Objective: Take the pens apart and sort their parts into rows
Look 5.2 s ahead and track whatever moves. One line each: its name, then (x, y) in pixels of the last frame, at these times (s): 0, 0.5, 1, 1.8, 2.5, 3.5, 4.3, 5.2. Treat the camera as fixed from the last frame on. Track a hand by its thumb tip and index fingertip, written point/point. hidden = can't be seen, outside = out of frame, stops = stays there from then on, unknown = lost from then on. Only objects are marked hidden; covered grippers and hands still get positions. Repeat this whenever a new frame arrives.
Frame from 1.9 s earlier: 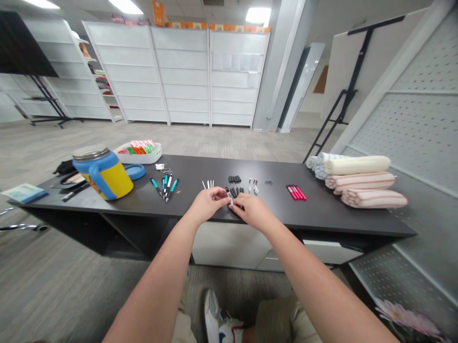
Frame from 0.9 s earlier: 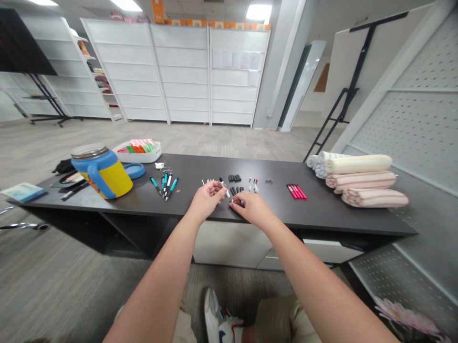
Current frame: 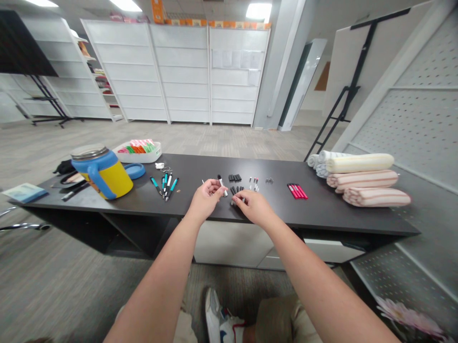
small white pen insert: hidden (232, 203) (232, 203) (232, 203) (232, 203) hidden (249, 199) (250, 197)
clear pen tip: (233, 198) (236, 200) (261, 202) (261, 190) (260, 192) hidden hidden hidden
right hand: (234, 199)/(234, 203) (238, 202)/(237, 203) (264, 201)/(263, 203) (263, 191)/(263, 191) (263, 191)/(262, 192) (234, 212)/(236, 200) (250, 204)/(251, 197) (252, 200)/(250, 197)

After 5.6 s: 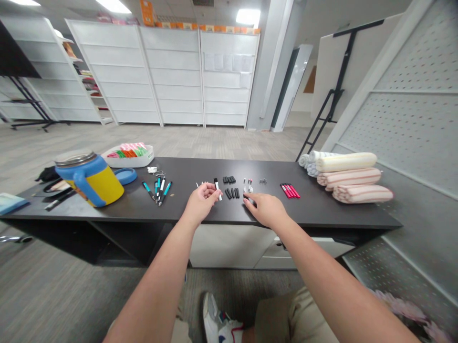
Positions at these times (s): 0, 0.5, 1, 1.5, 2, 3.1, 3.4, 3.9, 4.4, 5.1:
white pen barrel with black end: (218, 188) (241, 202) (244, 203) (275, 198) (280, 192) stops
teal and black pen: (166, 191) (166, 191) (166, 191) (166, 191) (166, 191) (169, 189) (179, 192) (183, 180) (221, 186) (222, 190)
black pen cap: hidden hidden hidden hidden hidden hidden hidden (174, 171) (214, 178) (211, 183)
left hand: (222, 191)/(217, 191) (245, 203)/(237, 202) (245, 202)/(240, 201) (243, 200)/(239, 198) (243, 201)/(239, 199) (169, 195)/(166, 196) (175, 196)/(173, 197) (187, 179)/(187, 182) (228, 189)/(226, 188) (227, 189)/(223, 191)
right hand: (245, 200)/(245, 196) (244, 211)/(243, 211) (248, 212)/(252, 216) (278, 209)/(283, 215) (280, 198)/(286, 199) (284, 197)/(289, 198) (285, 196)/(289, 197) (265, 199)/(266, 199) (236, 203)/(236, 209) (238, 202)/(238, 205)

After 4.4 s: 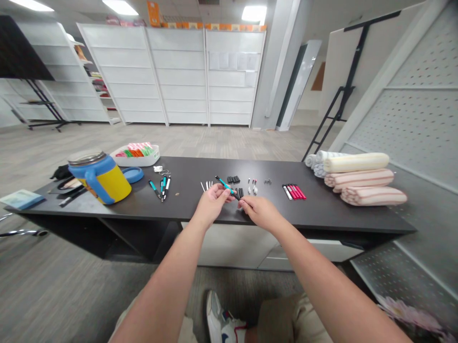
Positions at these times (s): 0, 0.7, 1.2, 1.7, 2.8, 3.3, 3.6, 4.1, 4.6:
small dark pen tip: hidden (241, 200) (242, 199) (241, 199) (273, 197) (261, 190) (261, 190) (261, 190) (264, 186)
right hand: (241, 203)/(240, 209) (242, 202)/(242, 205) (243, 201)/(242, 203) (241, 202)/(241, 199) (277, 198)/(274, 201) (269, 193)/(271, 198) (268, 193)/(267, 194) (266, 194)/(261, 189) (268, 191)/(265, 187)

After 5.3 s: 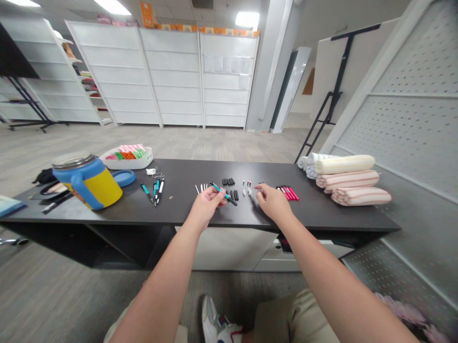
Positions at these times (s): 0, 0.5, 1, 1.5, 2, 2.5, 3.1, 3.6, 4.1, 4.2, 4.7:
teal and black pen: (223, 192) (226, 188) (225, 193) (225, 197) (229, 198) (228, 197) (229, 205) (233, 212) (231, 213) stops
black pen cap: (213, 185) (226, 179) (213, 186) hidden hidden hidden hidden hidden hidden hidden hidden
left hand: (226, 191)/(225, 192) (231, 193)/(232, 189) (230, 194)/(229, 190) (236, 200)/(234, 200) (234, 196)/(230, 196) (232, 195)/(229, 195) (238, 205)/(233, 207) (231, 214)/(222, 225) (229, 215)/(219, 227) (229, 215)/(218, 227) (227, 215)/(215, 228)
right hand: (259, 193)/(255, 189) (251, 198)/(250, 202) (239, 202)/(237, 209) (238, 204)/(239, 212) (238, 202)/(236, 207) (241, 200)/(238, 201) (237, 209)/(236, 210) (236, 213)/(235, 212) (237, 213)/(235, 210) stops

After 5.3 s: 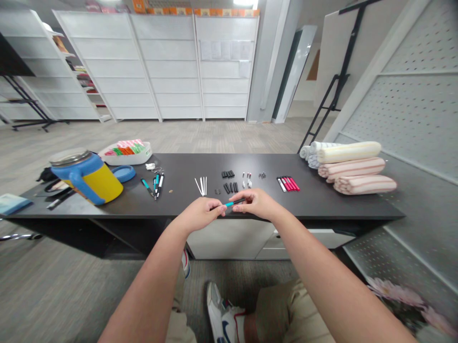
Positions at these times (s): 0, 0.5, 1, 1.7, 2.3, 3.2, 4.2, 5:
teal and black pen: (228, 205) (231, 204) (229, 202) (214, 196) (207, 187) (206, 182) (215, 189) (225, 198)
black pen cap: hidden hidden (238, 200) (254, 183) (249, 185) (231, 171) (234, 174) (234, 174)
black pen grip: hidden hidden hidden (223, 192) (216, 179) (211, 174) (222, 184) (237, 196)
left hand: (227, 208)/(223, 217) (229, 206)/(221, 218) (227, 204)/(219, 217) (212, 197)/(206, 211) (203, 191)/(202, 203) (203, 184)/(202, 197) (212, 191)/(212, 203) (221, 194)/(216, 211)
right hand: (233, 211)/(230, 202) (237, 205)/(237, 203) (238, 202)/(236, 200) (255, 183)/(250, 183) (250, 189)/(255, 190) (233, 170)/(232, 172) (229, 156)/(231, 168) (238, 199)/(237, 199)

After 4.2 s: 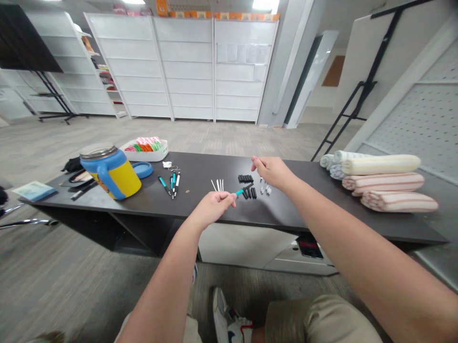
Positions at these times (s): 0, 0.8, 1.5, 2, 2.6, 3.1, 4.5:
teal and black pen: (239, 193) (248, 203) (247, 202) (248, 204) (247, 202) (243, 202) (228, 203)
black pen grip: (247, 189) (261, 202) (260, 201) (261, 203) (261, 201) (263, 198) (264, 199)
thin white pen refill: hidden hidden hidden hidden hidden (254, 199) (245, 204)
left hand: (237, 195)/(234, 207) (245, 199)/(238, 216) (246, 197)/(237, 213) (247, 199)/(238, 214) (247, 197)/(238, 213) (241, 200)/(242, 204) (235, 205)/(233, 206)
right hand: (253, 159)/(253, 172) (262, 206)/(259, 205) (259, 206)/(258, 204) (262, 203)/(261, 209) (261, 205)/(260, 203) (265, 200)/(263, 198) (265, 201)/(264, 200)

